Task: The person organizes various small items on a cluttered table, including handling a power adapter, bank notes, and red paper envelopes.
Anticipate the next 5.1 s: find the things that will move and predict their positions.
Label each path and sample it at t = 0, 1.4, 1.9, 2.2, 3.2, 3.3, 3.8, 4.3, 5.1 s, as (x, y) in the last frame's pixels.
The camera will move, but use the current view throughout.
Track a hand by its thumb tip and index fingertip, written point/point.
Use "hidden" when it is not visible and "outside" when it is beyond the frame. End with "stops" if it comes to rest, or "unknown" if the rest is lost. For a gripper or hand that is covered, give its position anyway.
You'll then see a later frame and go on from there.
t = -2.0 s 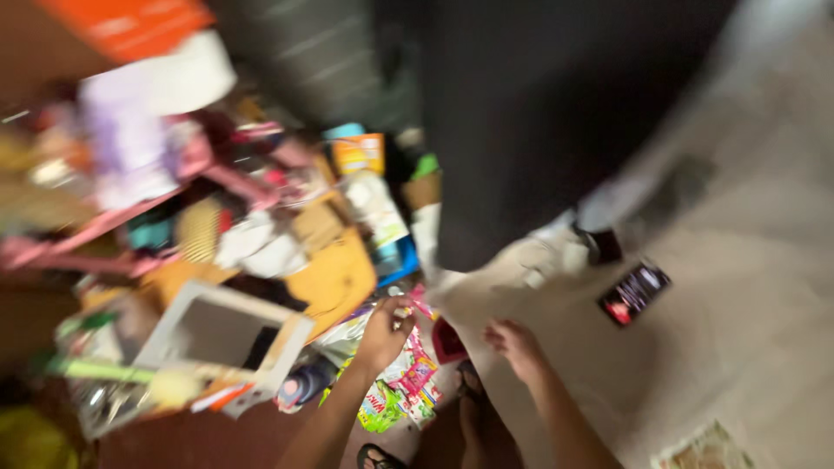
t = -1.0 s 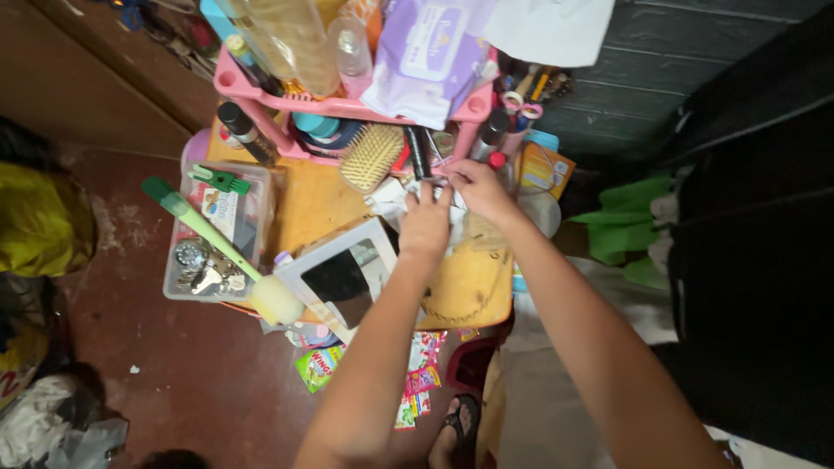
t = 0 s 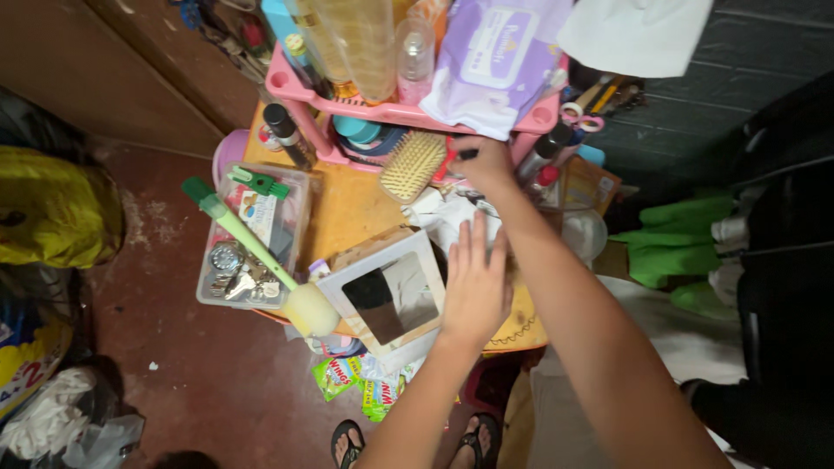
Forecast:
white power adapter with pink cable: (421, 206) (421, 206) (421, 206) (421, 206) (430, 214) (428, 213) (455, 209) (668, 296) outside
black hair comb: (467, 154) (608, 264) (618, 262) stops
left hand: (504, 283)/(498, 230) (561, 391)/(565, 361) (549, 365)/(546, 330) (491, 381)/(488, 347) (426, 404)/(429, 366) (425, 409)/(428, 371) (446, 369)/(438, 328) (655, 347)/(638, 205) unknown
right hand: (450, 164)/(454, 149) (617, 263)/(629, 245) (619, 259)/(641, 234) (561, 225)/(565, 207) (472, 183)/(473, 173) (467, 186)/(468, 182) (477, 193)/(484, 195) (801, 266)/(754, 243) outside/(594, 415)

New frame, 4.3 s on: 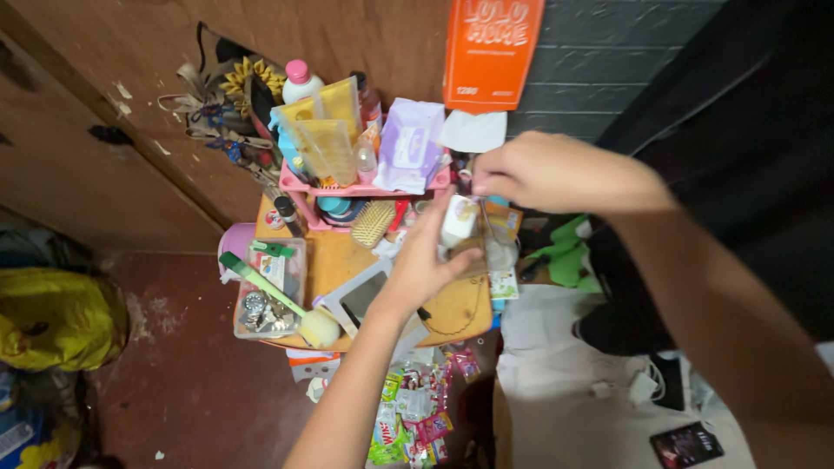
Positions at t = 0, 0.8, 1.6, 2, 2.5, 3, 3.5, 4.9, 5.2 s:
white power adapter with pink cable: (460, 218) (548, 264) outside outside outside (441, 415) outside (476, 468) (459, 459)
left hand: (479, 255)/(449, 186) (677, 292)/(722, 272) outside/(539, 455) outside (507, 464)/(565, 454) (464, 388)/(457, 350) (489, 427)/(512, 418) (489, 420)/(511, 422) (468, 435)/(537, 437)
right hand: (483, 189)/(481, 189) (485, 380)/(486, 328) (622, 430)/(608, 416) (600, 386)/(585, 377) (533, 390)/(515, 372) (485, 443)/(480, 434) (539, 429)/(539, 419) outside/(535, 458) (516, 381)/(500, 378)

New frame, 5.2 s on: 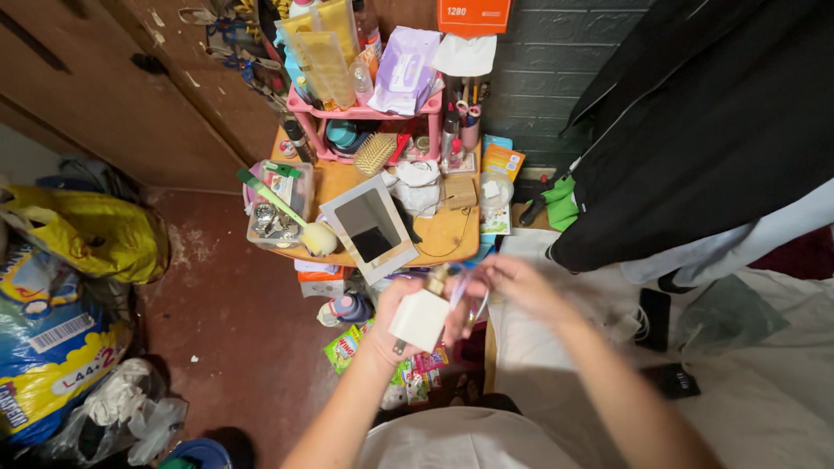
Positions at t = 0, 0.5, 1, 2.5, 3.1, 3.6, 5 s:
white power adapter with pink cable: (421, 319) (447, 326) (501, 342) (581, 372) (597, 363) stops
crumpled white tissues: (417, 186) (417, 186) (417, 186) (417, 186) (417, 186) (421, 183) (449, 228)
left hand: (420, 279)/(481, 290) (460, 301)/(480, 272) (527, 333)/(536, 306) (581, 377)/(566, 365) (528, 326)/(527, 315) (428, 199)/(426, 150) (451, 306)/(467, 288)
right hand: (484, 272)/(470, 270) (477, 310)/(452, 307) (527, 326)/(512, 313) (592, 387)/(594, 393) (594, 387)/(614, 388) (473, 346)/(484, 341) (495, 256)/(458, 243)

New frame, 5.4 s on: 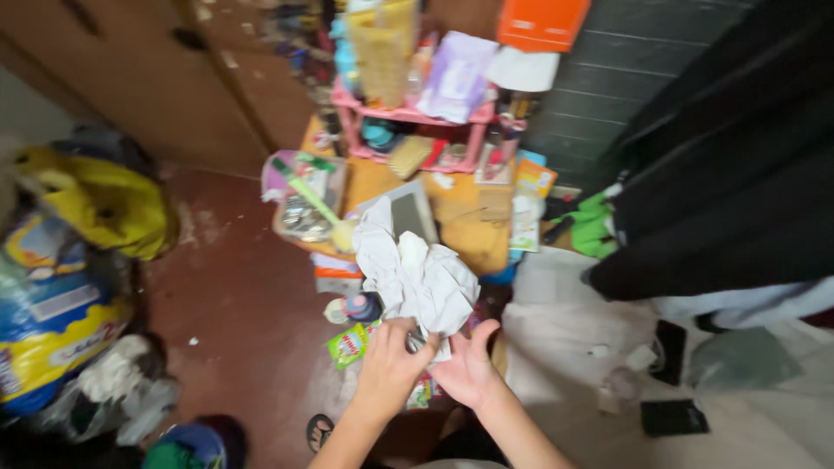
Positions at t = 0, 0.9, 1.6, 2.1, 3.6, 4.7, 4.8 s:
crumpled white tissues: (414, 271) (163, 340) (157, 249) (206, 240) (331, 250) (301, 237) (301, 237)
left hand: (423, 357)/(435, 336) (116, 388)/(26, 370) (178, 293)/(131, 244) (200, 289)/(204, 236) (335, 261)/(339, 253) (277, 217)/(280, 217) (264, 211)/(267, 208)
right hand: (484, 318)/(423, 303) (205, 363)/(198, 356) (167, 283)/(172, 272) (225, 267)/(218, 271) (339, 249)/(330, 248) (317, 290)/(322, 286) (318, 288)/(324, 283)

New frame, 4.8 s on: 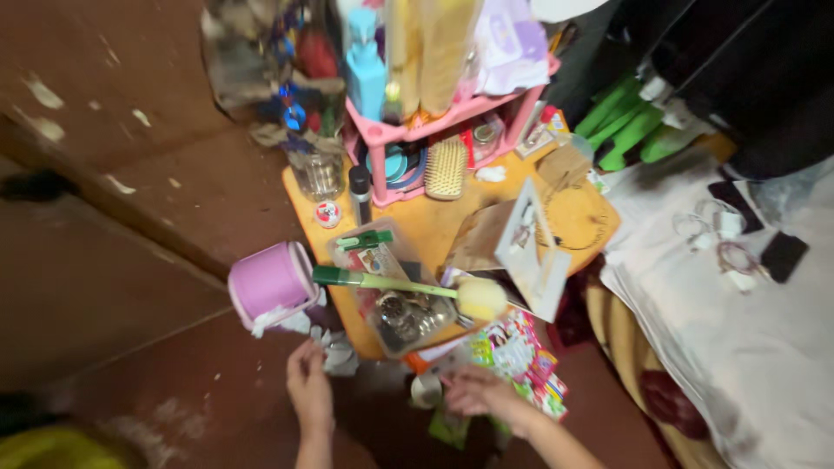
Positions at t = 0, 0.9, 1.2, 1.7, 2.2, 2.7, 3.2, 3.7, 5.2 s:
green bottle brush with sponge head: (409, 287) (400, 296) (397, 305) (388, 284) (366, 299) (383, 287) stops
purple banknotes: (450, 276) (450, 276) (450, 276) (462, 319) (448, 307) (538, 320) (677, 279) (674, 294) (676, 353)
left hand: (318, 352)/(314, 347) (413, 316)/(424, 295) (422, 304)/(425, 303) (399, 299)/(409, 285) (380, 293)/(387, 281) (470, 312)/(468, 308) (582, 309)/(587, 294) (584, 295)/(598, 276) (558, 305)/(556, 290)
right hand: (462, 385)/(452, 375) (501, 349)/(496, 334) (480, 349)/(485, 334) (441, 353)/(470, 311) (444, 336)/(451, 328) (522, 364)/(518, 351) (634, 314)/(661, 279) (640, 332)/(645, 295) (615, 288)/(623, 277)

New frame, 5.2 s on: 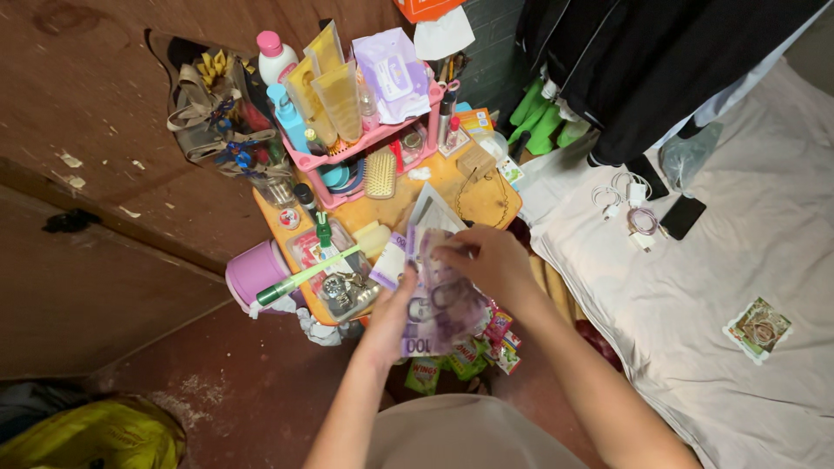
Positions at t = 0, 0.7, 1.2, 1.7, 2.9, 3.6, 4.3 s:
purple banknotes: (433, 294) (489, 327) (481, 365) (477, 421) (522, 192) (502, 168) (491, 173)
black wavy wire headband: (483, 201) (483, 201) (483, 201) (483, 201) (476, 200) (477, 216) (481, 205)
left hand: (411, 271)/(422, 260) (456, 300)/(471, 284) (471, 343)/(473, 320) (459, 414)/(458, 383) (503, 203)/(475, 195) (478, 191)/(464, 193) (480, 190)/(475, 203)
right hand: (438, 257)/(454, 249) (492, 297)/(485, 273) (488, 355)/(475, 319) (482, 403)/(470, 388) (529, 194)/(525, 192) (511, 171)/(506, 172) (497, 172)/(493, 170)

